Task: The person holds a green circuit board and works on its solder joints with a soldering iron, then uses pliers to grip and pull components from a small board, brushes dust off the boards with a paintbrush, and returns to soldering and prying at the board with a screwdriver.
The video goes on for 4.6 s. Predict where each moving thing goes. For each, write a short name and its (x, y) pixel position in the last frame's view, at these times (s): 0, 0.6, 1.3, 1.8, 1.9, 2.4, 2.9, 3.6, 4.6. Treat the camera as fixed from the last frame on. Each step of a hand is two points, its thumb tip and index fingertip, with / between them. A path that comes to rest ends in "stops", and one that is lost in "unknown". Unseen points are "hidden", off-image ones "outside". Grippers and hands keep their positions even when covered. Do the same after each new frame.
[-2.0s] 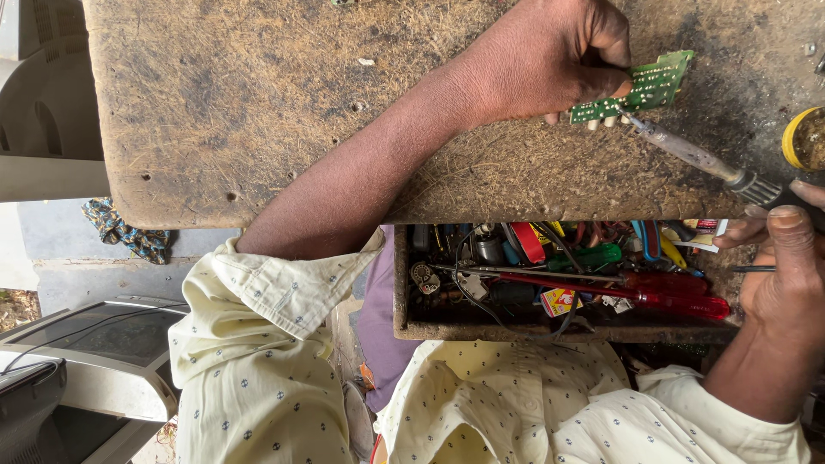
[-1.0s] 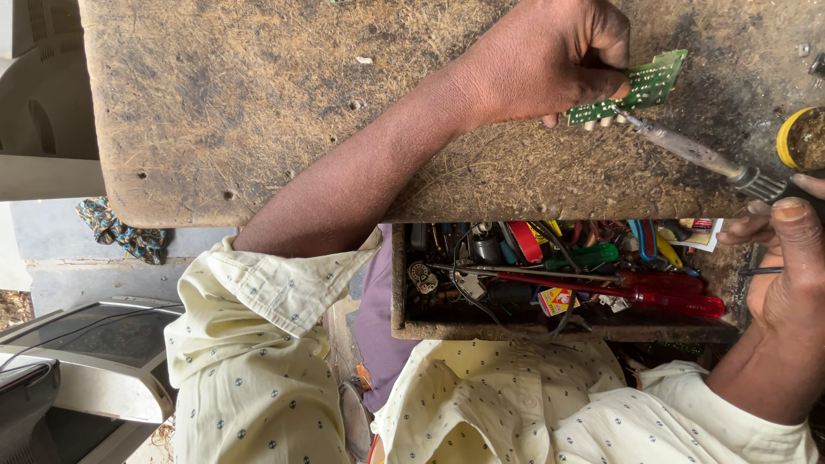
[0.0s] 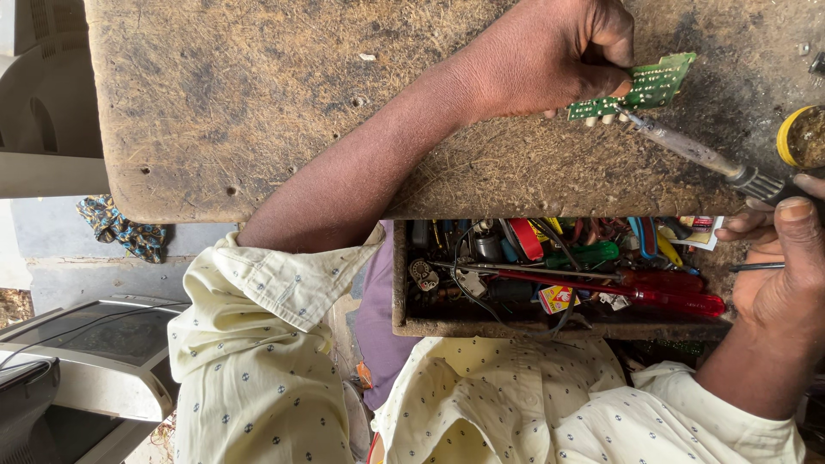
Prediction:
soldering iron: (732, 171) (783, 138) (719, 181) (721, 179) (722, 179) (724, 179) (730, 170) (727, 170) (718, 173)
left hand: (630, 90)/(603, 90) (625, 90)/(613, 86) (626, 92)/(605, 90) (629, 92)/(605, 88) (627, 92)/(605, 88) (626, 90)/(599, 89) (623, 87)/(586, 87) (621, 81)/(582, 86) (625, 83)/(595, 83)
right hand: (790, 224)/(786, 205) outside/(800, 226) (773, 233)/(774, 214) (778, 230)/(780, 213) (780, 235)/(779, 214) (774, 233)/(777, 212) (796, 225)/(794, 202) (778, 210)/(789, 196) (772, 208)/(775, 201)

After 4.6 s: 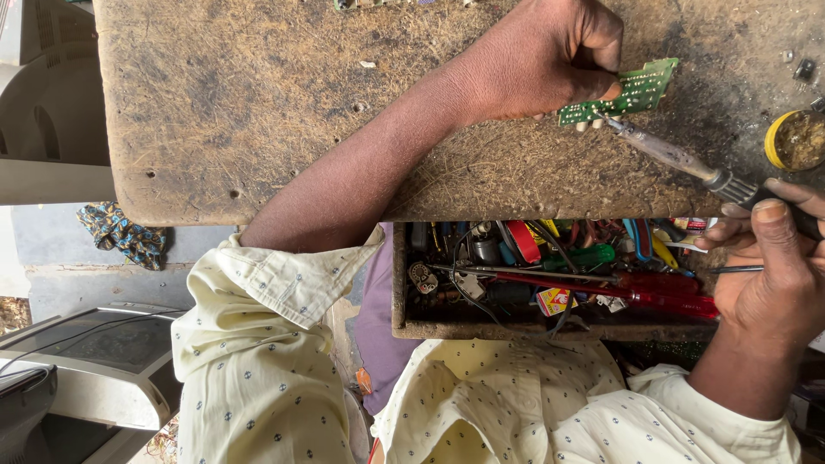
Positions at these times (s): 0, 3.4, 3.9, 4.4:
small green and tan circuit board: (623, 93) hidden hidden (584, 123)
cutting pliers with blue and red handles: (641, 238) (650, 245) (661, 280) (708, 287)
light blue and white toothbrush: hidden (632, 233) (662, 238) (663, 252)
right hand: (765, 212)/(767, 205) (642, 250)/(662, 233) (658, 281)/(659, 252) (702, 319)/(727, 327)

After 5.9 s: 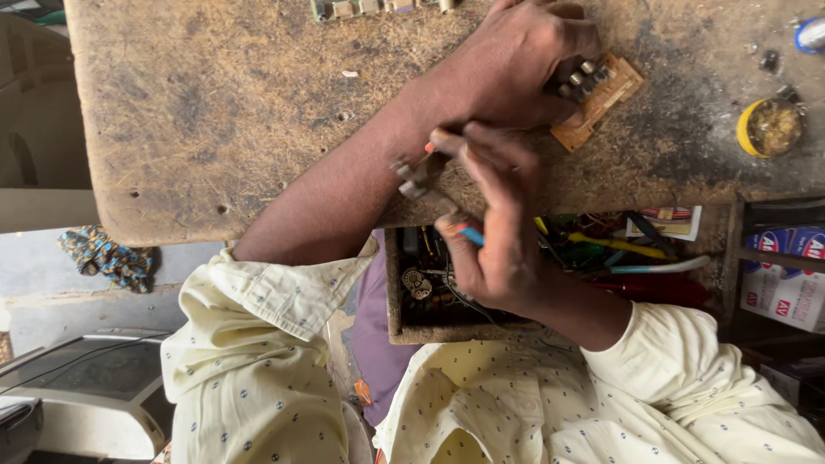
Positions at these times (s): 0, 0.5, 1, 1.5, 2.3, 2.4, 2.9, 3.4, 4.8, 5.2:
small green and tan circuit board: (597, 99) (602, 94) (609, 86) (601, 95) stops
cutting pliers with blue and red handles: (436, 187) (447, 194) (708, 198) (705, 92) (698, 92) (693, 93) (677, 95) (671, 92) (689, 106) (683, 105)
left hand: (565, 103)/(586, 62) (575, 112)/(594, 53) (577, 96)/(613, 49) (580, 108)/(610, 60) (582, 118)/(613, 61) stops
right hand: (445, 206)/(462, 155) (437, 210)/(417, 151) (683, 200)/(672, 161) (757, 114)/(734, 57) (752, 112)/(723, 59) (744, 112)/(721, 59) (755, 133)/(766, 102) (735, 100)/(728, 58) (730, 137)/(717, 76) (724, 142)/(716, 81)

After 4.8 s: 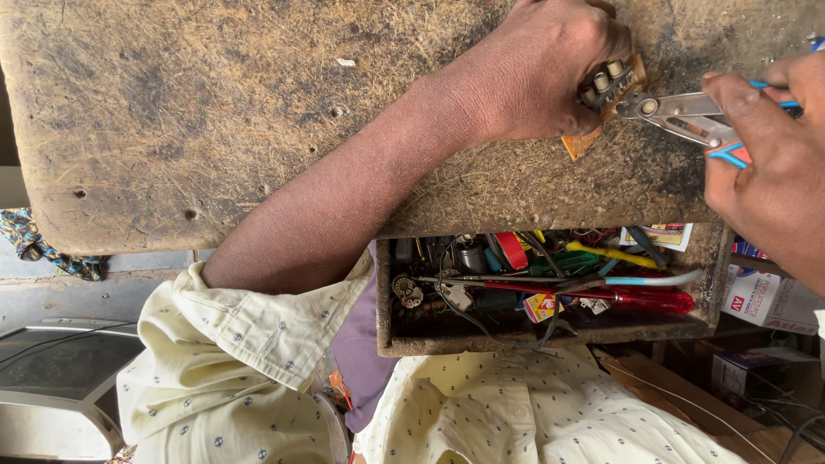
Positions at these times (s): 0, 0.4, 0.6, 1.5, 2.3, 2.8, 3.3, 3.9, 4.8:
small green and tan circuit board: (606, 103) (606, 103) (606, 103) (601, 103) (621, 88) (623, 89) (641, 106) (638, 107) (632, 107)
cutting pliers with blue and red handles: (693, 116) (691, 116) (689, 113) (684, 112) (585, 320) (570, 282) stops
left hand: (586, 119)/(615, 62) (587, 122)/(618, 61) (585, 120)/(617, 60) (581, 117)/(600, 70) (569, 87)/(640, 41) (585, 81)/(658, 30) (607, 112)/(663, 43) (601, 107)/(670, 23) (599, 109)/(645, 43)
right hand: (726, 148)/(721, 85) (722, 154)/(722, 92) (720, 152)/(721, 90) (735, 133)/(736, 87) (560, 321)/(579, 268) (634, 143)/(702, 84) (619, 133)/(686, 83) (611, 137)/(679, 89) (607, 134)/(672, 89)

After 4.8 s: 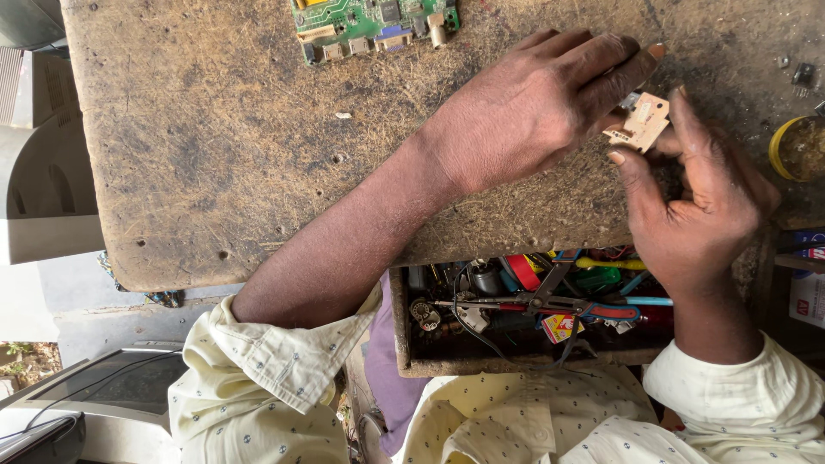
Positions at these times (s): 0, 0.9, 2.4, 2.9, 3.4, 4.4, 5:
small green and tan circuit board: (639, 120) (641, 121) hidden hidden (596, 109) (596, 99) (605, 112)
cutting pliers with blue and red handles: (567, 300) (567, 300) (567, 300) (577, 298) (573, 291) (407, 234) (638, 176)
yellow-handled brush: (611, 263) (611, 263) (611, 263) (642, 265) hidden hidden hidden
left hand: (605, 125)/(644, 57) (587, 130)/(658, 55) unknown
right hand: (618, 149)/(677, 100) (623, 148)/(677, 98) (684, 337)/(683, 298) (689, 289)/(677, 272) (618, 284)/(602, 255) (403, 244)/(412, 221) (736, 158)/(692, 113)

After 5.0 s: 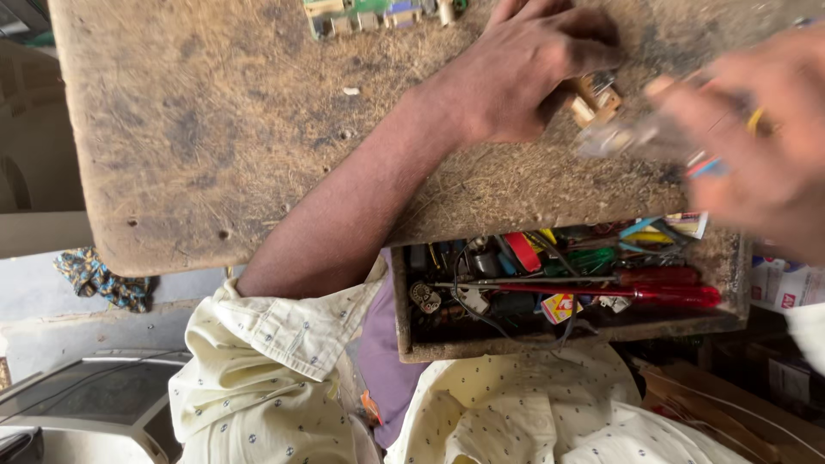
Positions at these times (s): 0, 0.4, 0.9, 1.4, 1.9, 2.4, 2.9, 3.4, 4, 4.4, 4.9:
cutting pliers with blue and red handles: (651, 139) (680, 97) (668, 102) (662, 105) (661, 109) (665, 101) (665, 103) (659, 111) (666, 110) (627, 297) (685, 168)
left hand: (571, 98)/(620, 67) (553, 101)/(622, 66) (550, 109)/(623, 65) (551, 109)/(625, 63) (545, 111)/(630, 62) (547, 103)/(624, 65) (556, 100)/(624, 65) (546, 105)/(629, 67) (543, 99)/(618, 67) (538, 105)/(619, 71) (542, 112)/(621, 71)
right hand: (715, 142)/(678, 98) (744, 84)/(691, 61) (711, 86)/(676, 62) (703, 98)/(674, 62) (703, 100)/(674, 64) (714, 98)/(681, 63) (711, 92)/(677, 60) (701, 108)/(669, 61) (715, 113)/(690, 85) (629, 303)/(626, 263) (711, 175)/(694, 133)

